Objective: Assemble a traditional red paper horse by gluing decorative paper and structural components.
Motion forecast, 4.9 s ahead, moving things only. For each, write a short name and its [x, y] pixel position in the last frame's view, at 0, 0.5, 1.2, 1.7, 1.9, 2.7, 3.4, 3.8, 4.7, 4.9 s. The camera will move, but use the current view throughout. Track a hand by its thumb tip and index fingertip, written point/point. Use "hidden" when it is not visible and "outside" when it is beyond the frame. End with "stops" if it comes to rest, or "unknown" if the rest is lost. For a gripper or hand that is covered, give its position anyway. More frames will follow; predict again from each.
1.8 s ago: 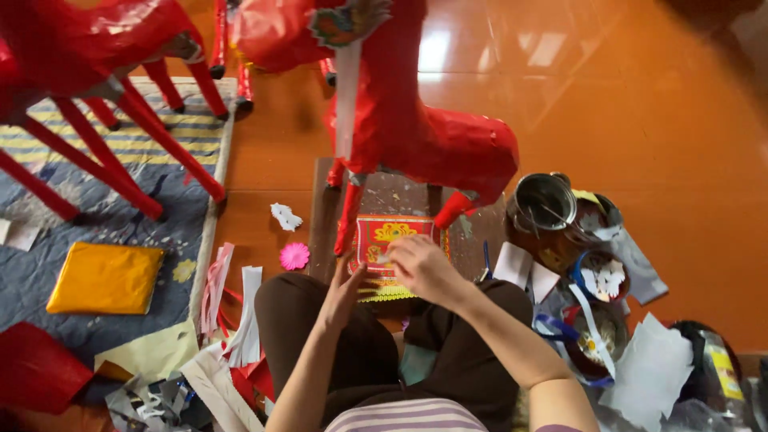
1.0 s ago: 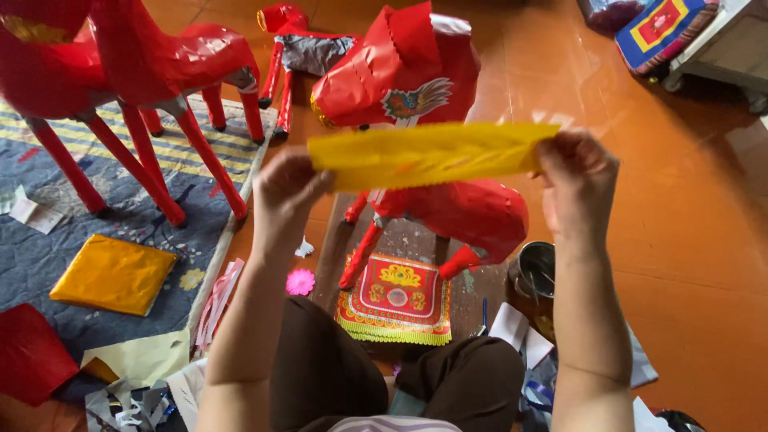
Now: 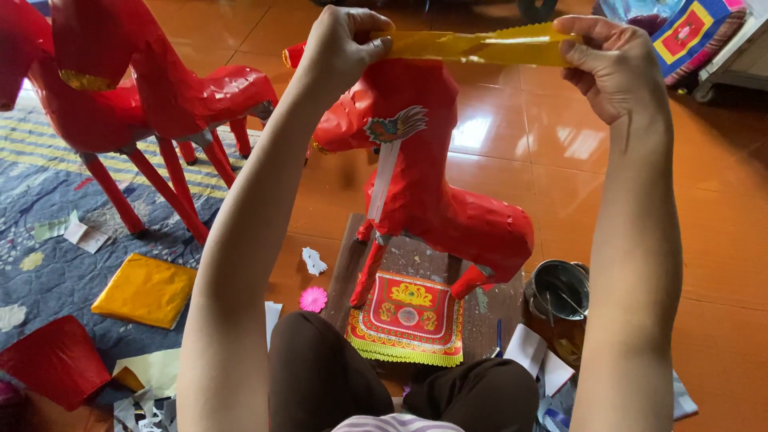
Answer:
yellow fringed paper mane: [474, 47] [479, 55] [464, 68] [443, 67] [442, 69] [443, 69] [446, 69] [441, 68] [457, 139] hidden
left hand: [389, 41]/[392, 29] [398, 45]/[397, 35] [396, 48]/[397, 49] [394, 48]/[394, 45] [393, 48]/[394, 45] [394, 46]/[395, 47] [390, 44]/[393, 48] [386, 48]/[390, 49] [320, 109]/[330, 112] [288, 165]/[296, 163]
right hand: [559, 42]/[559, 23] [560, 58]/[558, 43] [524, 106]/[522, 98] [472, 140]/[470, 140] [460, 144]/[457, 144] [449, 155]/[449, 146] [463, 143]/[475, 116] [447, 151]/[457, 133] [448, 342]/[445, 333] [475, 358]/[466, 345]

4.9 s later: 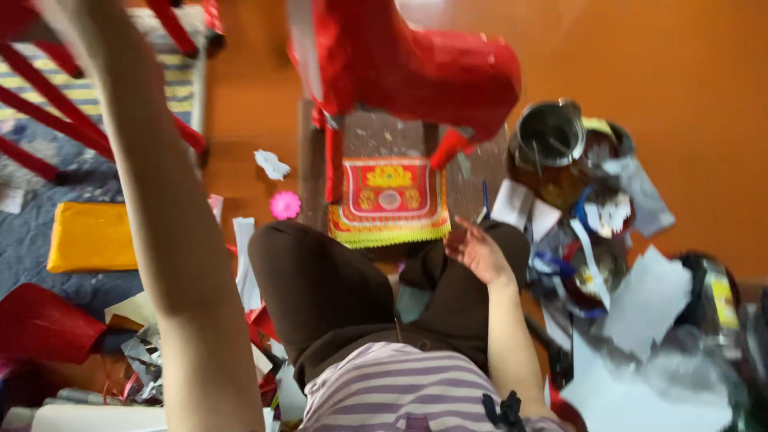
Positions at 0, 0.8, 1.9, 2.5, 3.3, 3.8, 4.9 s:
grey paper cutout: hidden hidden [552, 254] [553, 255] [480, 203] [383, 188] [395, 192]
left hand: [154, 40]/[167, 34] [290, 235]/[292, 228] [307, 233]/[310, 227] [307, 232]/[311, 225] [310, 232]/[310, 228] [363, 211]/[366, 202] [396, 198]/[397, 177]
right hand: [464, 231]/[454, 220] [530, 228]/[536, 221] [554, 271]/[555, 268] [548, 266]/[552, 272] [473, 228]/[484, 223] [384, 207]/[391, 187] [372, 252]/[381, 220]

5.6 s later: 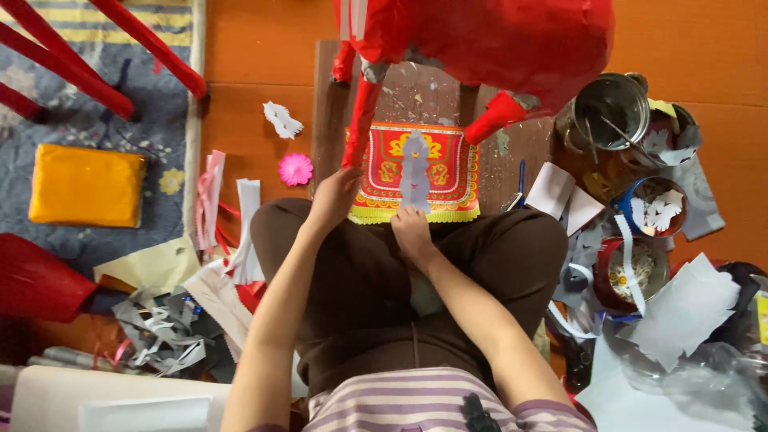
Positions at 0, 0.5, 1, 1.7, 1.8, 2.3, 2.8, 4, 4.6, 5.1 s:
red and gold patterned saddle paper: [414, 174] [414, 174] [409, 178] [435, 180] [431, 200] [392, 245] [422, 209] [458, 115] [460, 110] [462, 109]
grey paper cutout: [414, 172] [408, 168] [411, 175] [423, 181] [429, 200] [399, 250] [436, 218] [468, 121] [471, 114] [468, 123]
left hand: [360, 181]/[364, 170] [319, 194]/[324, 185] [325, 194]/[332, 185] [346, 173]/[336, 176] [352, 170]/[342, 174] [366, 211]/[371, 205] [416, 151]/[415, 133] [392, 62]/[382, 68] [395, 57]/[388, 68] [579, 37]/outside
right hand: [392, 222]/[394, 221] [381, 214]/[386, 203] [382, 217]/[384, 212] [407, 207]/[402, 208] [404, 234]/[398, 235] [431, 244]/[435, 197] [485, 195]/[489, 180] [602, 92]/[601, 102] [605, 79]/[605, 93] [603, 82]/[603, 94]

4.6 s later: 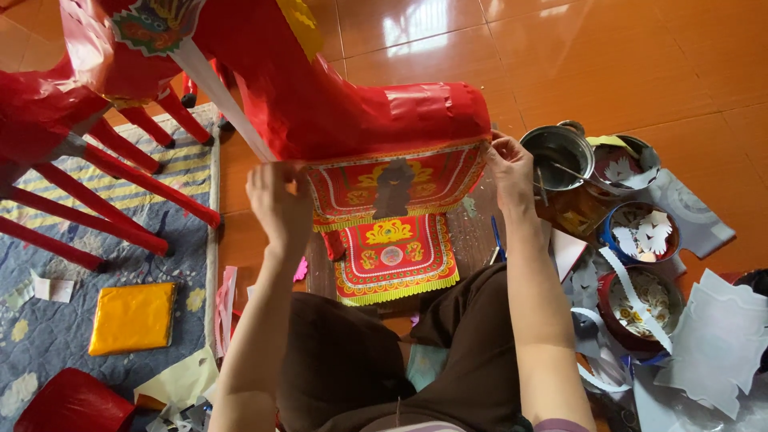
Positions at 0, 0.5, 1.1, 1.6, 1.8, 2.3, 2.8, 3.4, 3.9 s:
red paper horse: [312, 106] [312, 106] [312, 106] [312, 106] [312, 106] [312, 106] [355, 114] [370, 111] [360, 116]
left hand: [302, 167]/[296, 175] [442, 117]/[414, 92] [438, 113]/[411, 95] [435, 113]/[412, 90] [439, 115]/[415, 83] [295, 204]/[287, 188] [343, 247]/[313, 223] [343, 243]/[330, 226] [338, 245]/[326, 231]
right hand: [476, 139]/[483, 149] [475, 141]/[482, 150] [493, 144]/[497, 141] [480, 153]/[477, 144] [500, 166]/[497, 160] [447, 251]/[449, 245] [392, 204]/[387, 188] [317, 186]/[301, 168] [304, 187]/[278, 172]

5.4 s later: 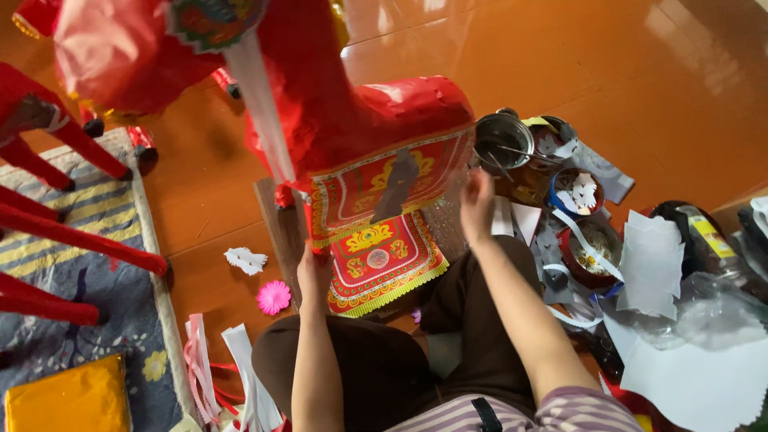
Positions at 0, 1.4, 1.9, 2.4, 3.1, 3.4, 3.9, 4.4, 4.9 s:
red paper horse: [336, 126] [355, 139] [356, 147] [349, 157] [344, 165] [385, 141] [404, 146] [407, 143] [380, 142]
wooden glue stick: [499, 166] [499, 166] [499, 166] [499, 166] [499, 166] [509, 156] [495, 186] [499, 184] [489, 158]
left hand: [334, 256]/[319, 245] [320, 271]/[282, 255] [324, 263]/[308, 255] [313, 267]/[306, 258] [307, 273]/[307, 275] [292, 274]/[289, 272] [271, 304]/[259, 299] [279, 253]/[260, 244] [294, 251]/[269, 236]
right hand: [461, 191]/[464, 178] [398, 190]/[404, 169] [418, 163]/[424, 150] [498, 150]/[503, 146] [511, 154]/[515, 158] [519, 170]/[509, 164] [491, 200]/[493, 192] [502, 192]/[496, 185] [500, 188]/[493, 181]

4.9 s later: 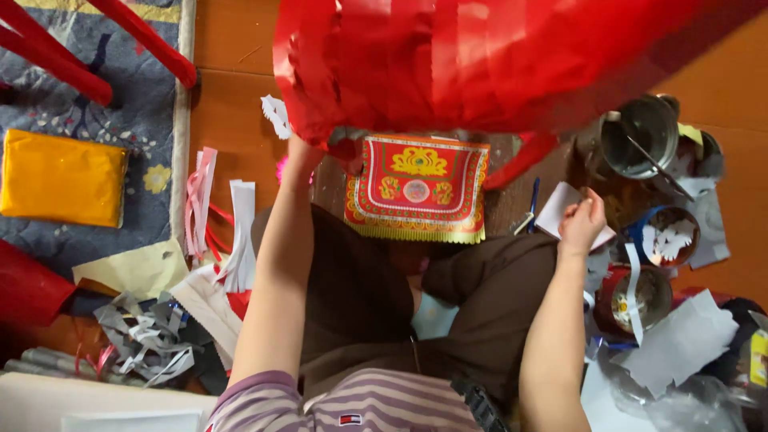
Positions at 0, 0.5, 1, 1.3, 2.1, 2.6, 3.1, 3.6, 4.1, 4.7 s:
red paper horse: [492, 66] [512, 28] [501, 25] [491, 46] [516, 45] [523, 46] [506, 43] [490, 43] [482, 44] [462, 40]
wooden glue stick: [601, 156] [733, 187] outside outside [358, 171] [420, 193] [315, 162] [491, 192] [544, 174] [560, 175]
left hand: [328, 147]/[309, 116] [316, 176]/[312, 150] [345, 187]/[327, 162] [344, 185]/[327, 171] [343, 185]/[326, 163] [344, 188]/[323, 166] [348, 189]/[326, 164] [348, 186]/[331, 167] [346, 186]/[328, 170] [346, 188]/[327, 175]
right hand: [589, 199]/[587, 186] [648, 261]/[655, 249] [697, 262]/[732, 230] [675, 266]/[706, 235] [372, 229]/[365, 222] [411, 249]/[405, 234] [350, 219]/[340, 212] [473, 239]/[476, 229] [496, 225]/[498, 219] [539, 238]/[535, 218]

